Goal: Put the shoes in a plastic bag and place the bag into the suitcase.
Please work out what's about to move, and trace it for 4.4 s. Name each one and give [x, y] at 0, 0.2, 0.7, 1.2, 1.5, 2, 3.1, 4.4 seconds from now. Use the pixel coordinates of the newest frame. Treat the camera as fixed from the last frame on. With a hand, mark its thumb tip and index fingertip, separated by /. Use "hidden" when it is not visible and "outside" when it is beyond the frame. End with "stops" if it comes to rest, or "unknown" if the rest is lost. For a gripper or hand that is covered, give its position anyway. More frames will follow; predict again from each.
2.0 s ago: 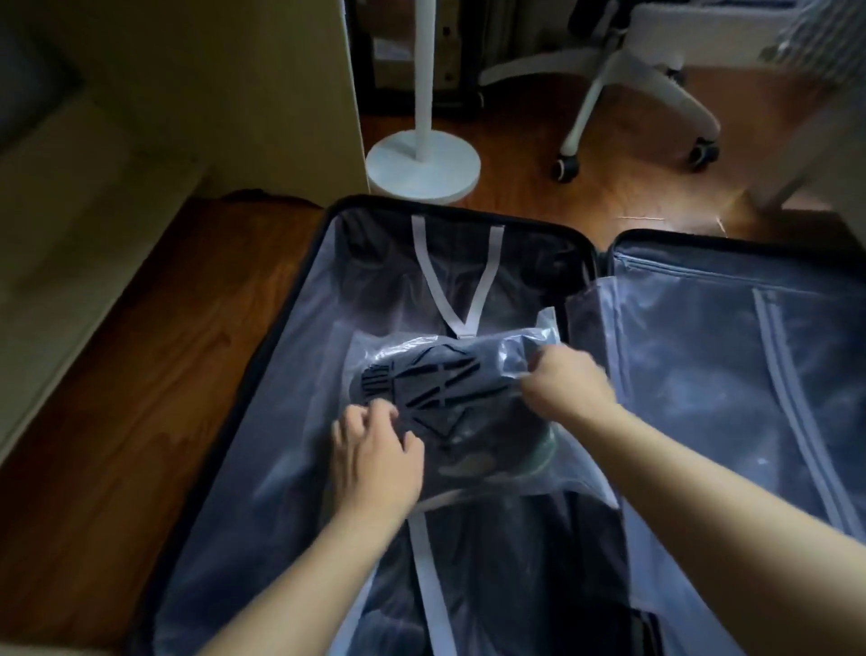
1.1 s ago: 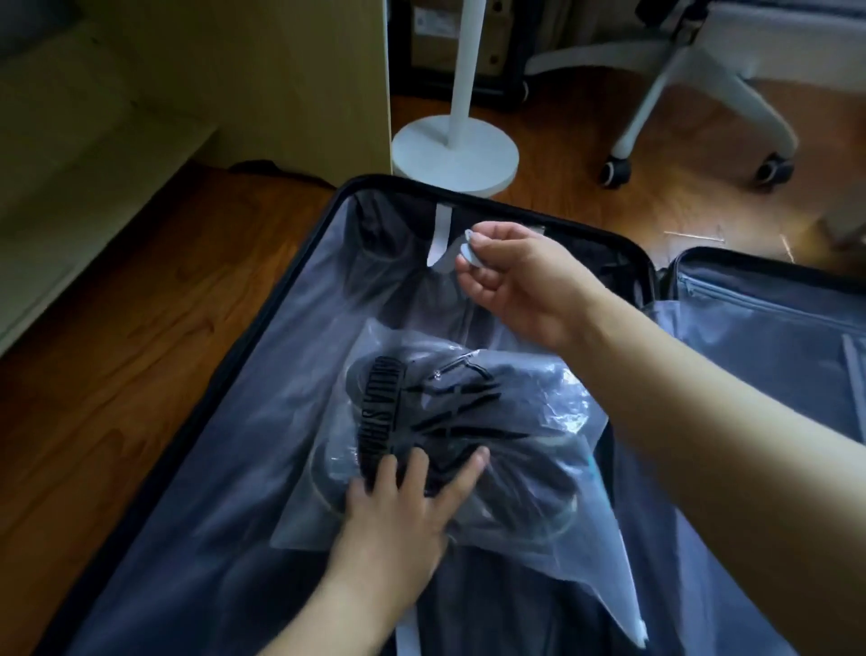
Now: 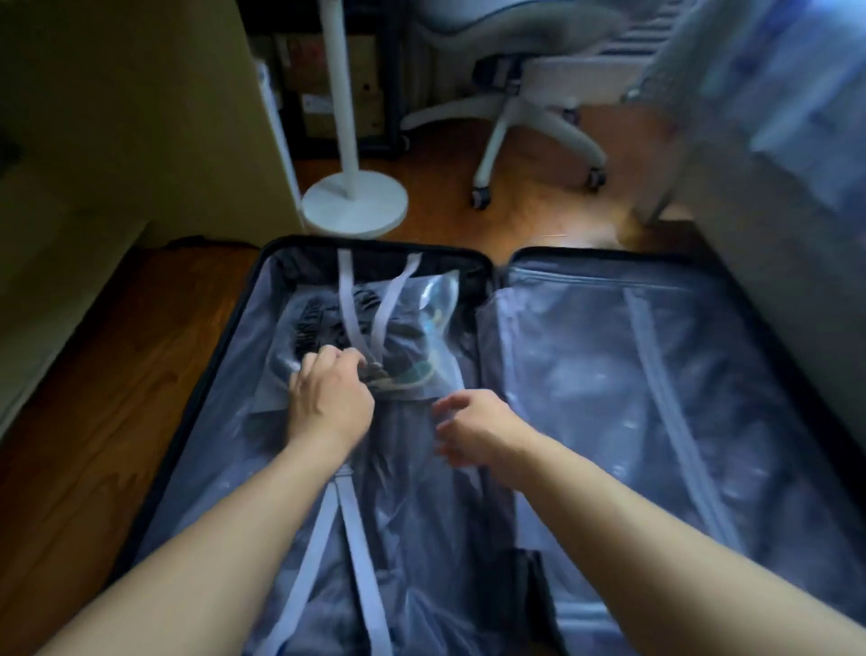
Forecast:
clear plastic bag of black shoes: [365, 341] [404, 386] hidden hidden hidden hidden hidden hidden
left hand: [348, 385]/[361, 364] [721, 456]/[743, 465] unknown
right hand: [447, 433]/[426, 418] outside/[864, 629] unknown

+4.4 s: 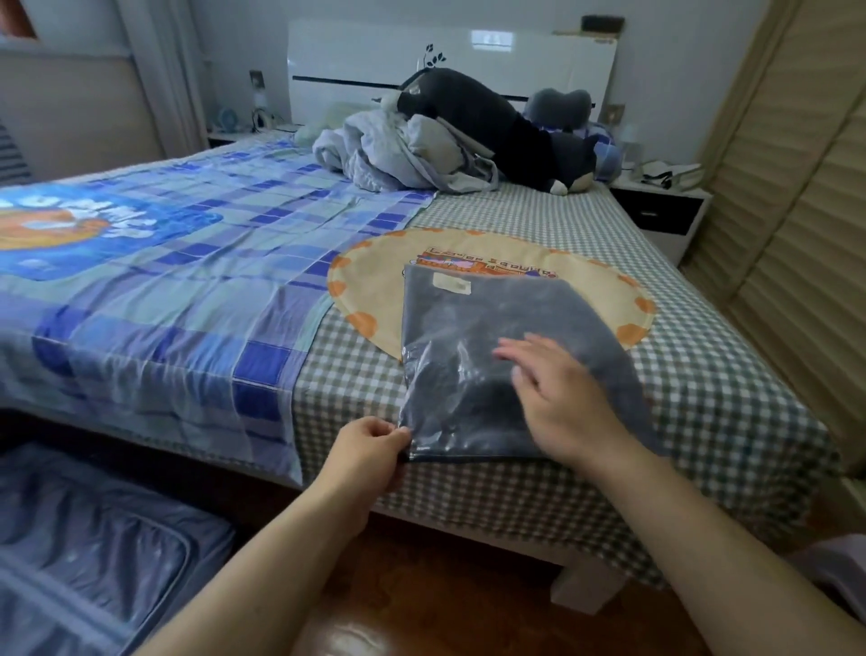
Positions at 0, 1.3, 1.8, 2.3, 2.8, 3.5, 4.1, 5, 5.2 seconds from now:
gray zip bag with white label: [507, 363] [528, 377] [483, 363] [526, 368] [526, 368] [526, 368] [526, 368] [508, 316] [533, 326]
blue and white sneaker: outside outside outside outside outside hidden [659, 358] [605, 485] [601, 506]
left hand: [410, 427]/[404, 444] [429, 426]/[430, 457] [362, 409]/[364, 443] [697, 569]/[716, 537] outside outside [438, 444]/[435, 422] [434, 351]/[448, 358] [449, 337]/[458, 327]
right hand: [519, 360]/[496, 340] [429, 450]/[427, 469] [611, 437]/[610, 439] [760, 535]/[746, 509] unknown

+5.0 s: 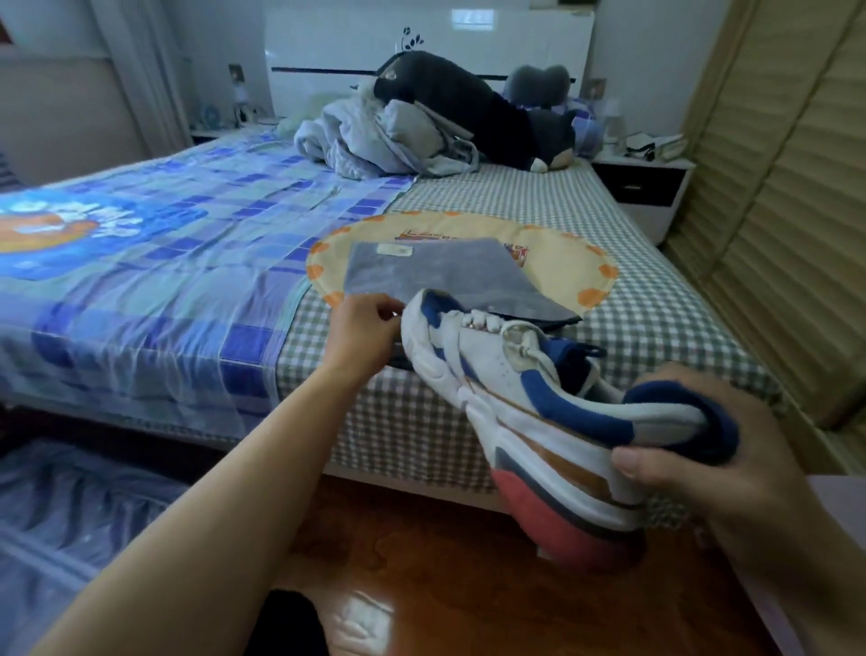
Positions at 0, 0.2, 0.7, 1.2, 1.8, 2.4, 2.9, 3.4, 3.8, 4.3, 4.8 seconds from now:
gray zip bag with white label: [447, 277] [468, 284] [494, 283] [427, 240] [425, 253] [423, 265] [417, 265] [427, 269] [523, 310] stops
blue and white sneaker: [548, 426] [558, 447] [504, 378] [472, 293] [467, 268] [476, 268] [468, 264] [482, 274] stops
left hand: [400, 320]/[411, 325] [410, 306]/[419, 297] [447, 303]/[461, 291] [397, 297]/[409, 270] [387, 338]/[379, 276] [383, 337]/[382, 286] [363, 328]/[376, 285] [339, 328]/[340, 291] [771, 511]/[767, 491] outside [654, 460]/[643, 435]
right hand: [614, 459]/[632, 442] [595, 476]/[617, 461] [501, 396]/[519, 387] [501, 293]/[506, 261] [465, 311]/[485, 279] [482, 278]/[510, 272] [480, 313]/[478, 283] [538, 320]/[546, 317] outside/[865, 577] outside outside

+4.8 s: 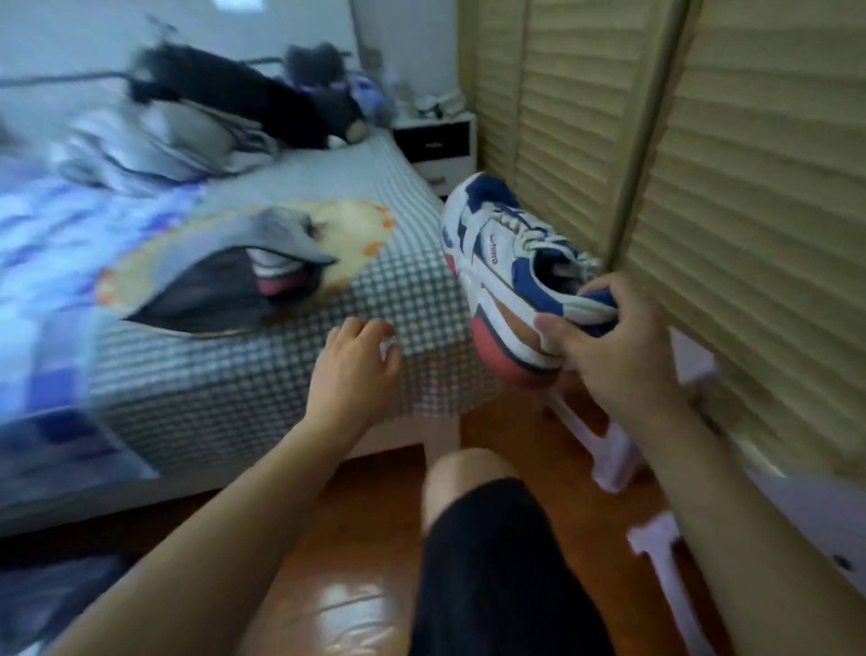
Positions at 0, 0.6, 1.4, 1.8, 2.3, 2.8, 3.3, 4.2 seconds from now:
gray zip bag with white label: [227, 271] [165, 243] [144, 252] [164, 253] [201, 254] [209, 263] [218, 258] [229, 267]
blue and white sneaker: [280, 254] [280, 254] [280, 254] [280, 254] [280, 254] [280, 254] [254, 255] [242, 255]
blue and white sneaker: [521, 277] [226, 317] [197, 285] [205, 272] stops
left hand: [394, 344]/[390, 331] [154, 320]/[134, 266] [147, 331]/[170, 287] [157, 317]/[164, 301] [122, 319]/[122, 309] [97, 328]/[105, 308] [269, 301]/[280, 266] [326, 287]/[332, 305]
right hand: [537, 320]/[574, 307] [266, 319]/[286, 290] [201, 319]/[188, 298] [265, 288]/[251, 281] [311, 258]/[302, 258] [312, 270]/[309, 279] [314, 279]/[298, 280] [328, 286]/[320, 308]

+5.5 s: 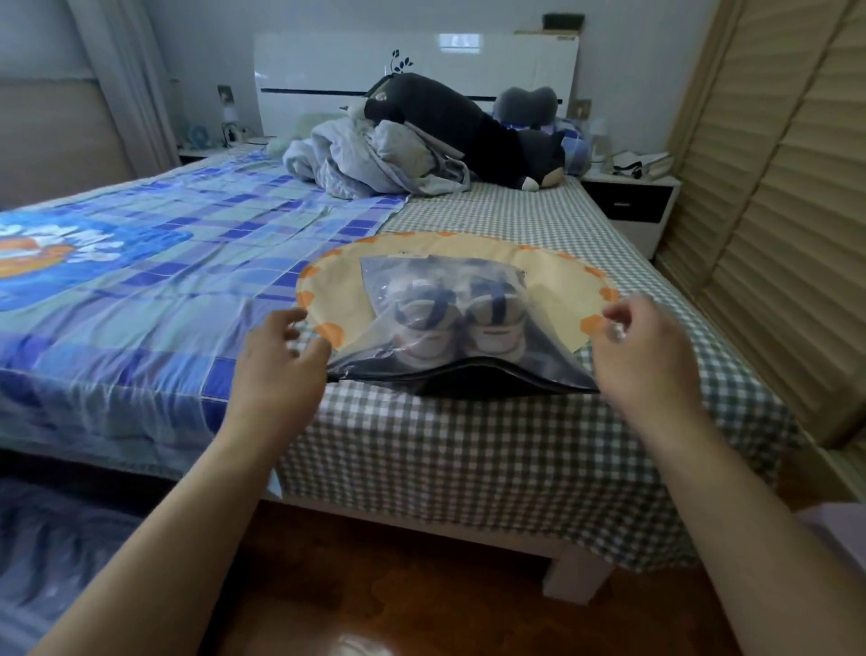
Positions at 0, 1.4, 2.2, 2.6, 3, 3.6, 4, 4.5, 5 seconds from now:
gray zip bag with white label: [453, 325] [454, 340] outside outside outside outside outside outside outside
blue and white sneaker: [492, 314] [489, 335] outside outside outside outside outside outside outside
blue and white sneaker: [422, 318] [420, 335] outside hidden outside outside outside outside outside
left hand: [322, 332]/[307, 313] [431, 340]/[412, 353] outside outside outside outside unknown
right hand: [599, 317]/[605, 306] [479, 340]/[496, 342] outside outside outside outside outside outside outside

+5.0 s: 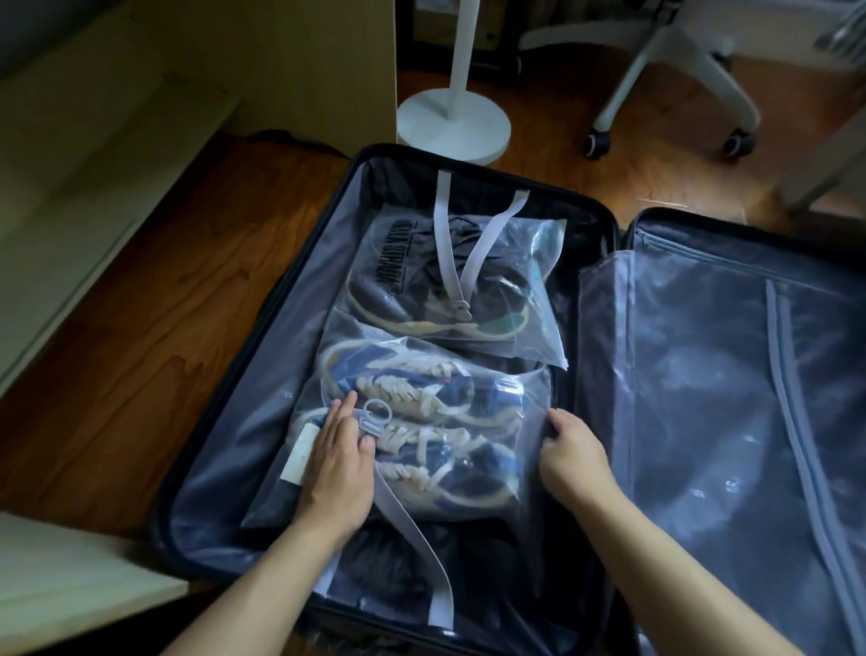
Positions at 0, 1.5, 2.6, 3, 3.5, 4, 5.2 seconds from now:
gray zip bag with white label: [413, 430] [444, 440] stops
blue and white sneaker: [422, 388] [468, 391] [468, 391] [468, 391] [468, 391] [468, 391] hidden
blue and white sneaker: [422, 468] [441, 476] [441, 476] [441, 476] [441, 476] [441, 476] hidden
dark suitcase with gray lining: [595, 419] [595, 419] [595, 419] [595, 419] [601, 424] [622, 425] [593, 403]
left hand: [362, 434]/[362, 405] [432, 328]/[446, 356] [420, 323]/[440, 338] [358, 410]/[329, 363] [279, 434]/[266, 388] [297, 472]/[276, 406] outside
right hand: [555, 450]/[535, 443] [448, 307]/[453, 312] [429, 308]/[424, 318] [480, 308]/[481, 306] [539, 458]/[544, 392] [576, 494]/[596, 421] outside

